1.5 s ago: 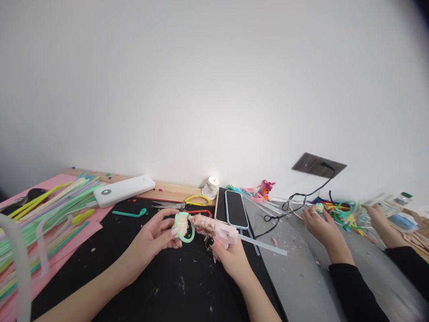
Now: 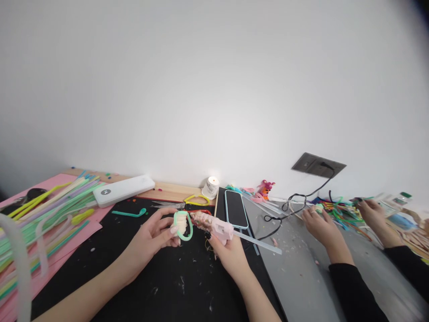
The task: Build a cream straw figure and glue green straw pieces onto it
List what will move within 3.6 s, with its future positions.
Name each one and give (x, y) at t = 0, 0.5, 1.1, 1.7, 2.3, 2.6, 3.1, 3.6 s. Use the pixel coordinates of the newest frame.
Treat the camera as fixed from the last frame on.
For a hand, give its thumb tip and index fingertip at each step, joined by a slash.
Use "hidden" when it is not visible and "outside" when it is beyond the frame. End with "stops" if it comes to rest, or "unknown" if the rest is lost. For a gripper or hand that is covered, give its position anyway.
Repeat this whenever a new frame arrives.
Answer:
pink hot glue gun: (217, 228) (242, 215) (257, 229) (261, 234) stops
left hand: (180, 224)/(177, 213) (178, 223)/(174, 210) (178, 225)/(175, 212) (180, 237)/(182, 221) (184, 232)/(181, 220) (185, 233)/(183, 221) (176, 222)/(176, 209) (176, 222)/(181, 214)
right hand: (210, 235)/(203, 220) (241, 220)/(242, 213) (266, 238)/(262, 225) (198, 247)/(194, 237) (201, 237)/(194, 249) (203, 233)/(197, 246) (197, 219)/(190, 230) (196, 222)/(191, 231)

